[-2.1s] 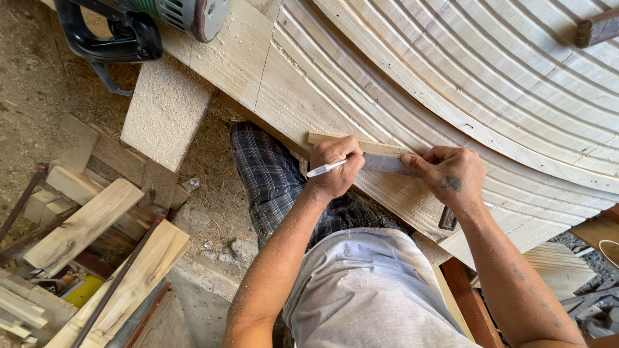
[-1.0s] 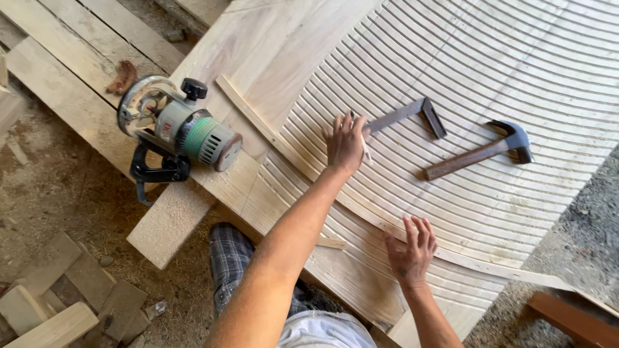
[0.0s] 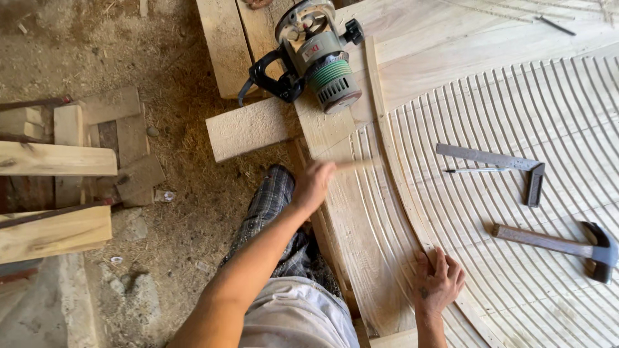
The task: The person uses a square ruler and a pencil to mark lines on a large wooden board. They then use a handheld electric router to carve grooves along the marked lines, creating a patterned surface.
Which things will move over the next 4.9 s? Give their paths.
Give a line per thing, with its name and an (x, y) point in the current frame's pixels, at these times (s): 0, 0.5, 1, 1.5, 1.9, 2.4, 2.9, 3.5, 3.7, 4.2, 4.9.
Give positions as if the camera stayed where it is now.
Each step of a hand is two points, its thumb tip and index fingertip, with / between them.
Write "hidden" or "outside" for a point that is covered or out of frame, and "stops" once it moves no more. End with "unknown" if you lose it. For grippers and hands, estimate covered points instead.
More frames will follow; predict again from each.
short wooden stick: (350, 165) (344, 133) (353, 135) (348, 133) (351, 132) (352, 134) (358, 138) (356, 168) (355, 167) (361, 145) (359, 141)
long flexible wooden strip: (407, 203) (417, 200) (419, 201) (415, 200) (413, 202) (412, 202) (413, 206) (397, 230) (398, 229) (407, 212) (408, 210)
left hand: (332, 168)/(336, 163) (330, 141)/(335, 129) (339, 141)/(340, 130) (336, 140)/(337, 130) (340, 139)/(340, 131) (338, 142)/(340, 131) (338, 149)/(342, 138) (318, 174)/(324, 168) (320, 172)/(325, 168) (332, 153)/(340, 144) (334, 150)/(340, 137)
right hand: (421, 252)/(439, 247) (425, 245)/(439, 239) (430, 245)/(443, 240) (425, 246)/(438, 241) (427, 247)/(438, 242) (425, 247)/(438, 241) (430, 251)/(439, 245) (421, 283)/(430, 277) (422, 280)/(430, 274) (428, 263)/(434, 251) (427, 251)/(436, 242)

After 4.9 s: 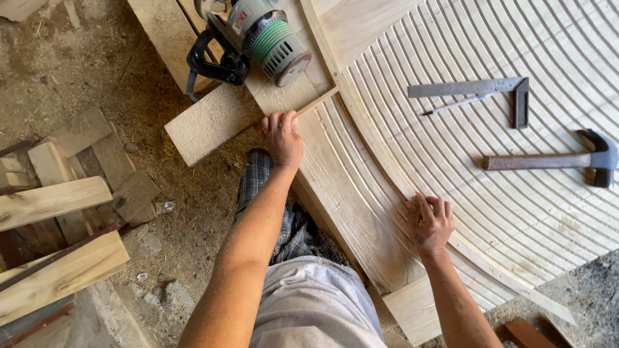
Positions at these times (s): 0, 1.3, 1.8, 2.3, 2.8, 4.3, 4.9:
short wooden stick: (309, 105) (303, 109) (300, 111) (296, 112) (293, 113) (291, 112) (283, 114)
long flexible wooden strip: (385, 160) (384, 170) (387, 176) (390, 175) (389, 175) (383, 171) (388, 178)
left hand: (293, 119)/(295, 105) (294, 125)/(295, 114) (295, 129)/(296, 118) (295, 131)/(298, 121) (299, 130)/(300, 122) (296, 130)/(298, 121) (300, 139)/(300, 133)
right hand: (410, 198)/(417, 187) (407, 207)/(415, 197) (409, 210)/(417, 201) (410, 211)/(420, 202) (411, 211)/(419, 202) (406, 208)/(414, 201) (415, 220)/(421, 215)

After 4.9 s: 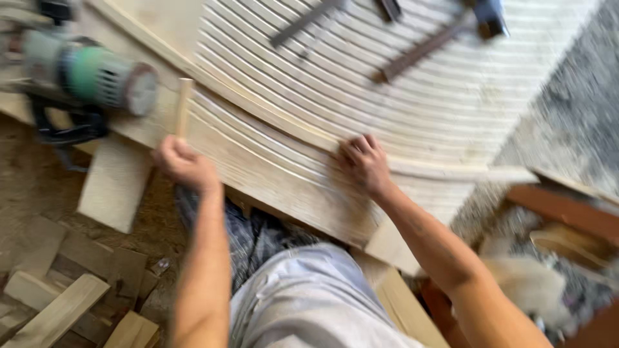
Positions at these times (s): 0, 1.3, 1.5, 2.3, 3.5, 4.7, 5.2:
short wooden stick: (182, 116) (344, 51) stops
long flexible wooden strip: (286, 126) (237, 74) (233, 71) (271, 107) (314, 134) (282, 110) (229, 65)
grey and green electric router: (70, 68) (22, 11) (19, 5) (99, 78) (204, 156) (71, 71) outside
left hand: (174, 138)/(170, 132) (38, 90)/outside (26, 70)/outside (104, 156)/(95, 149) (190, 178)/(177, 175) (83, 130)/(72, 131) outside
right hand: (336, 152)/(337, 144) (289, 105)/(289, 91) (283, 102)/(282, 86) (323, 136)/(322, 124) (350, 154)/(350, 145) (331, 141)/(329, 126) (283, 98)/(283, 84)

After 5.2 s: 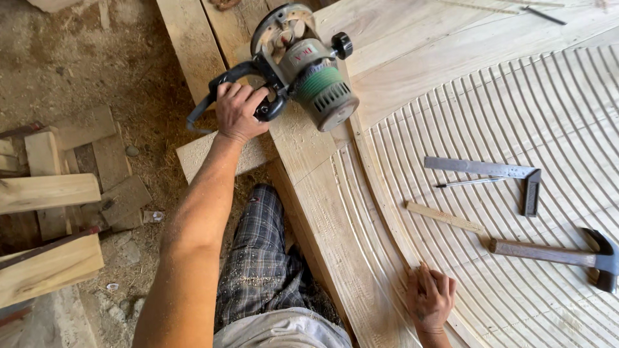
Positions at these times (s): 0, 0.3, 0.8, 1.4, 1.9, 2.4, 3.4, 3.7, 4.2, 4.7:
short wooden stick: (445, 217) (445, 217) (445, 217) (327, 165) (335, 159) stops
long flexible wooden strip: (389, 213) (389, 210) (396, 232) (399, 251) (400, 252) (401, 249) stops
grey and green electric router: (309, 70) (301, 70) (302, 97) stops
left hand: (270, 103)/(266, 91) (265, 106)/(265, 83) (380, 197)/(386, 200) (304, 219)/(311, 210) (311, 208)/(314, 196) (312, 204)/(314, 191) stops
right hand: (414, 271)/(424, 264) (411, 264)/(420, 255) (416, 284)/(425, 277) (423, 306)/(431, 298) (420, 305)/(429, 299) (421, 302)/(430, 295) stops

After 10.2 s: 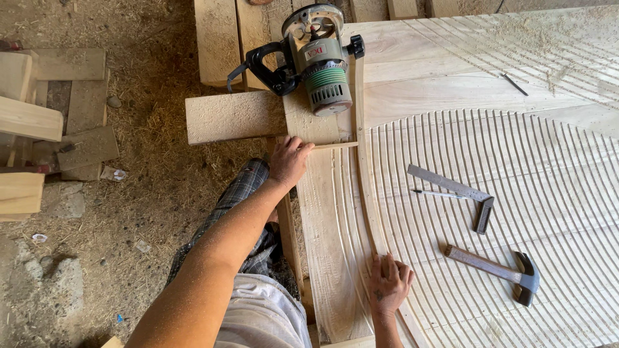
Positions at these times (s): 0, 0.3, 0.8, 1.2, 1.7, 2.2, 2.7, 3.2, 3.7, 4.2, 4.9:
short wooden stick: (327, 146) (326, 147) (327, 147) (328, 148) (332, 148) (334, 146) (335, 146) (335, 146) stops
left hand: (301, 157)/(311, 145) (300, 157)/(309, 145) (301, 158)/(311, 145) (305, 157)/(312, 145) (308, 157)/(317, 146) (311, 156)/(319, 146) (311, 155)/(320, 145) (313, 155)/(321, 146) (319, 154)/(325, 146) stops

